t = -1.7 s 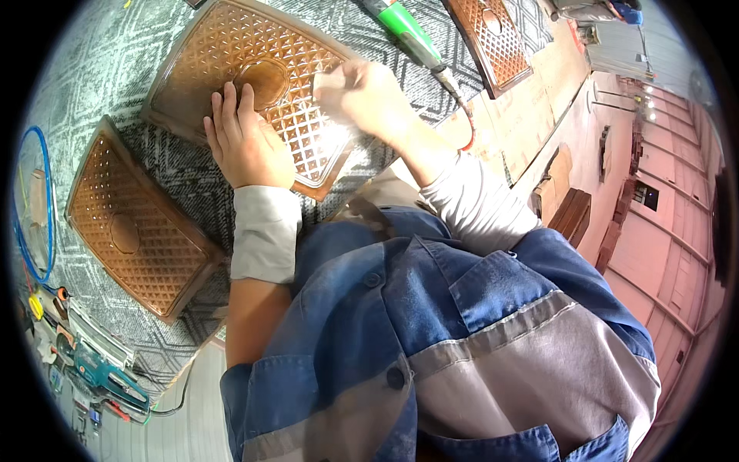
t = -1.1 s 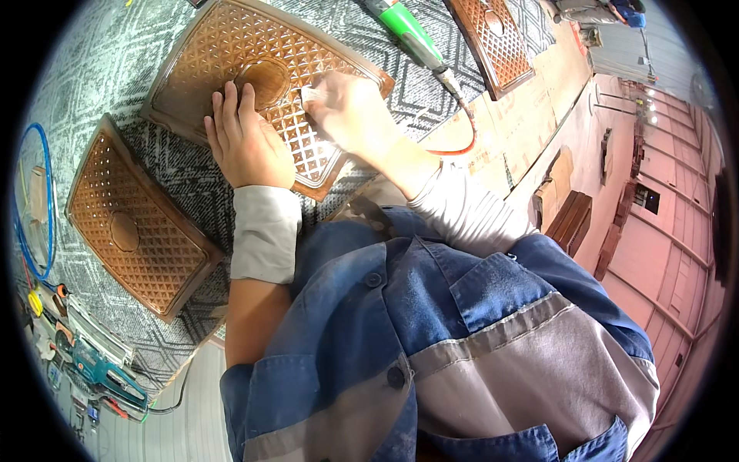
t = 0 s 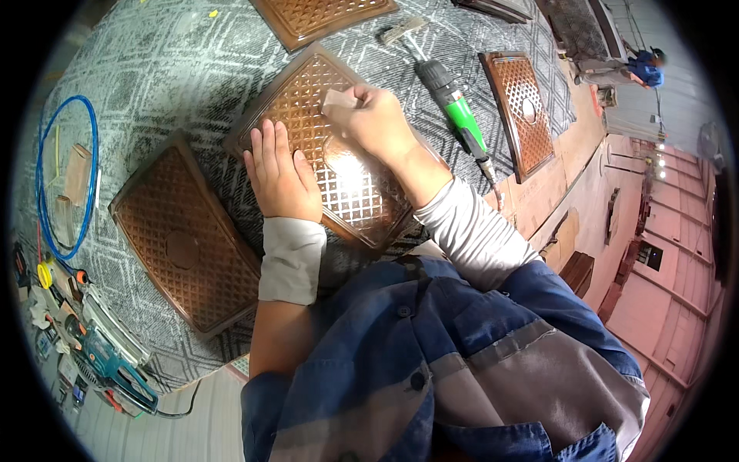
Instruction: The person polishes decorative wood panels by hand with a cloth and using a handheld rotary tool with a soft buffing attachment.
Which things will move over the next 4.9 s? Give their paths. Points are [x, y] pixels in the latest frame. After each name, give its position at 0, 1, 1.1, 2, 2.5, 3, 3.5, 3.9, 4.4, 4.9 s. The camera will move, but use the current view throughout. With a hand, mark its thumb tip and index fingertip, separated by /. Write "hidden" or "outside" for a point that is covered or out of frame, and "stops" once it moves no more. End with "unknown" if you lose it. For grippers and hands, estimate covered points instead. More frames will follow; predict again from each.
small folded pale polishing cloth: [338, 100] [322, 102] [320, 100] [321, 86] [346, 145] [336, 157] [337, 161] [340, 173] [340, 181] [354, 189]
right hand: [326, 106]/[337, 110] [321, 109]/[328, 108] [320, 107]/[328, 106] [319, 89]/[326, 96] [362, 115]/[342, 144] [354, 171]/[345, 162] [362, 167]/[356, 166] [359, 183]/[360, 186] [368, 189]/[358, 180] [375, 194]/[365, 181]

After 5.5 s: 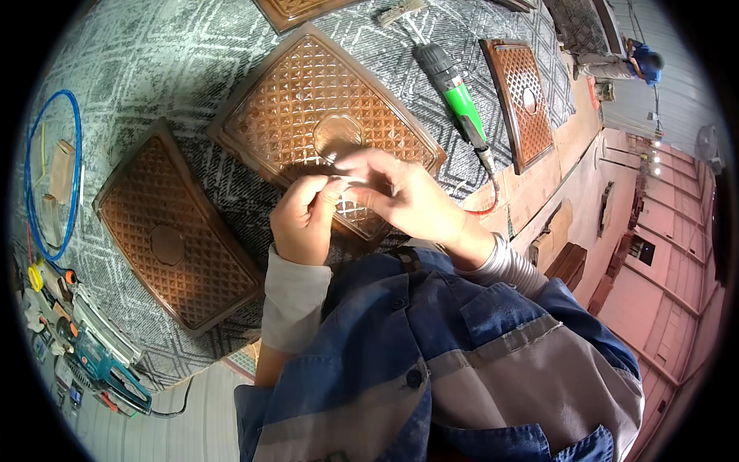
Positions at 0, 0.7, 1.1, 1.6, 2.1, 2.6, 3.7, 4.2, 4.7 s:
small folded pale polishing cloth: [346, 179] [310, 93] [307, 94] [304, 95] [303, 93] [302, 92] [321, 84] [302, 92] [303, 103]
left hand: [331, 181]/[332, 181] [275, 129]/[257, 100] [275, 131]/[257, 100] unknown
right hand: [353, 191]/[349, 178] [314, 98]/[322, 104] [313, 99]/[319, 105] [312, 97]/[319, 101] [312, 97]/[318, 100] [311, 95]/[316, 98] [320, 88]/[330, 91] [308, 99]/[316, 100] [309, 105]/[315, 105]

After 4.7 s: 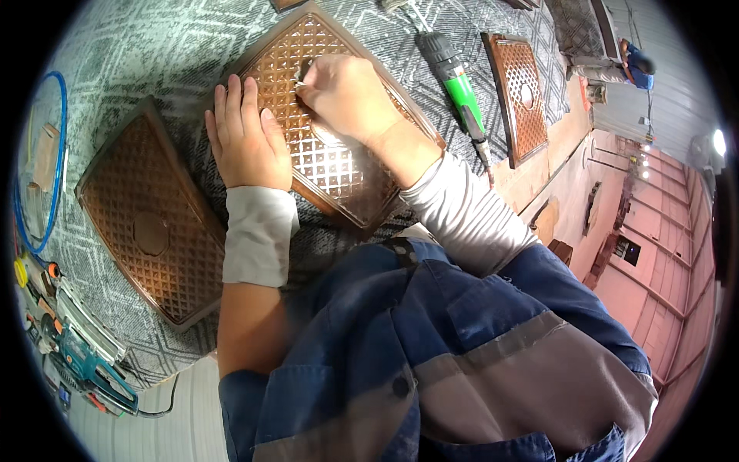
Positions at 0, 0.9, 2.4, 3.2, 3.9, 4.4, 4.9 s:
small folded pale polishing cloth: [300, 84] [314, 95] [314, 87] [318, 95] [309, 100] [305, 108] [291, 123]
left hand: [268, 110]/[254, 79] [268, 110]/[253, 79] [267, 108]/[253, 77] [267, 107]/[253, 76] [265, 107]/[255, 77] [242, 116]/[221, 91] [233, 119]/[222, 90]
right hand: [307, 86]/[313, 86] [321, 101]/[328, 103] [322, 89]/[324, 88] [329, 96]/[335, 97] [321, 99]/[319, 94] [323, 100]/[320, 103] [304, 119]/[299, 122]

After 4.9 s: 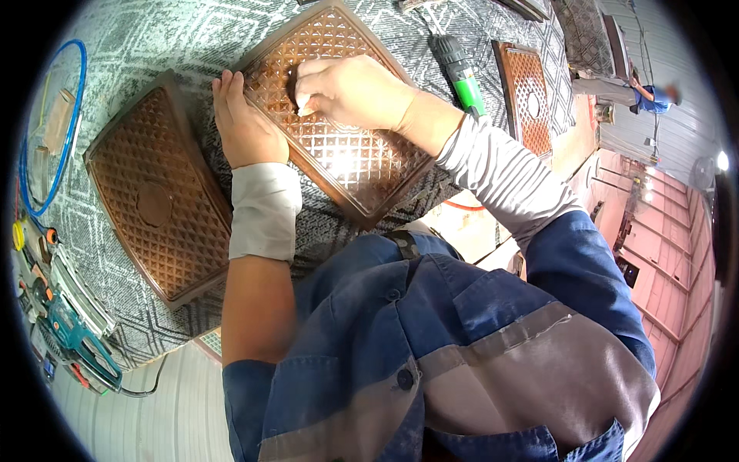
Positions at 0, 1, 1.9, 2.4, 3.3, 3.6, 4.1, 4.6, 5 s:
brown lattice wood panel: [155, 204] [155, 204] [155, 204] [155, 204] [155, 204] [155, 204] [155, 204] [151, 196] [169, 187]
small folded pale polishing cloth: [304, 110] [359, 67] [370, 126] [389, 112] hidden hidden hidden [478, 132] [478, 132]
green and black rotary buffing tool: [462, 82] [462, 82] [462, 82] [462, 82] [455, 78] [448, 72] [458, 89] [422, 252] [272, 291]
left hand: [248, 101]/[240, 72] [255, 97]/[241, 74] [254, 96]/[240, 75] [277, 39]/[267, 25] [303, 41]/[292, 29] [310, 92]/[295, 62] [248, 284]/[237, 271] [173, 283]/[153, 291] [165, 248]/[156, 253]
right hand: [316, 107]/[311, 109] [365, 70]/[373, 71] [376, 130]/[382, 130] [393, 113]/[399, 115] [444, 110]/[473, 91] [439, 107]/[468, 94] [445, 118]/[445, 100] [420, 287]/[394, 257] [282, 321]/[280, 295]

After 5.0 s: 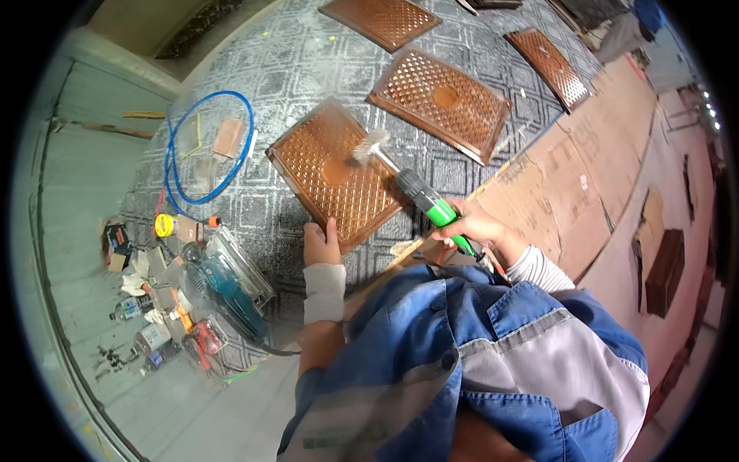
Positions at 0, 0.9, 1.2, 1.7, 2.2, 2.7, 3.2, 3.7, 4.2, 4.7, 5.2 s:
green and black rotary buffing tool: [427, 200] [400, 207] [395, 214] [389, 210] [431, 240] [408, 272] [426, 243] [418, 261] [437, 242] [421, 250] [398, 277]
left hand: [332, 220]/[322, 231] [386, 213]/[397, 215] [389, 215]/[401, 211] [374, 218]/[383, 214] [330, 217]/[329, 235] [322, 205]/[315, 182] [316, 203]/[312, 181] stops
right hand: [437, 237]/[432, 220] [408, 251]/[408, 218] [403, 253]/[408, 219] [397, 250]/[402, 218] [438, 274]/[443, 253] [426, 297]/[428, 278] [419, 282]/[430, 267] [427, 299]/[415, 278] [436, 279]/[437, 274] [428, 290]/[434, 276] [419, 304]/[425, 288]

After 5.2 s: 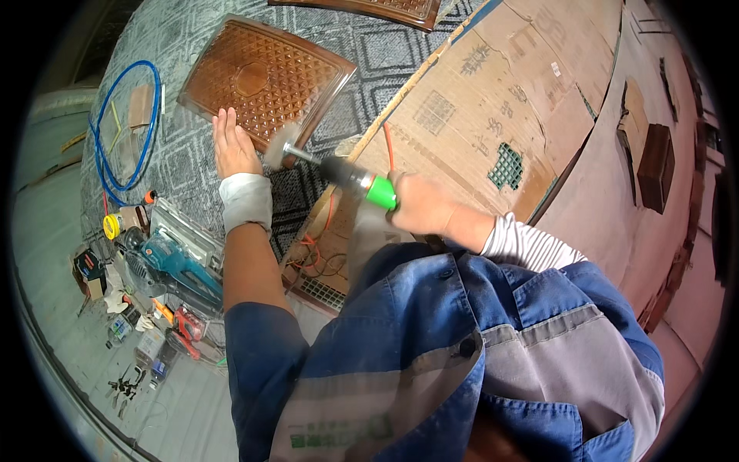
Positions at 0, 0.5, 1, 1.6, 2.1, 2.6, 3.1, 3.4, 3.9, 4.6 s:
brown lattice wood panel: [251, 80] [251, 80] [251, 80] [251, 80] [251, 80] [256, 79] [243, 96] [249, 96] stops
green and black rotary buffing tool: [359, 181] [371, 160] [389, 138] [374, 163] [360, 184] [428, 107] [376, 120] [276, 72] [257, 72] [246, 86]
left hand: [238, 128]/[231, 108] [246, 126]/[234, 107] [248, 127]/[232, 108] [246, 128]/[232, 109] [247, 126]/[234, 107] [341, 99]/[306, 70] [264, 145]/[248, 124] [283, 155]/[269, 131] [289, 153]/[265, 131] [319, 157]/[266, 130]
right hand: [395, 209]/[397, 189] [401, 199]/[401, 180] [417, 175]/[418, 160] [408, 195]/[404, 180] [386, 211]/[396, 193] [431, 156]/[438, 143] [392, 167]/[392, 147] [285, 112]/[301, 99] [268, 114]/[281, 105] [262, 116]/[276, 102]

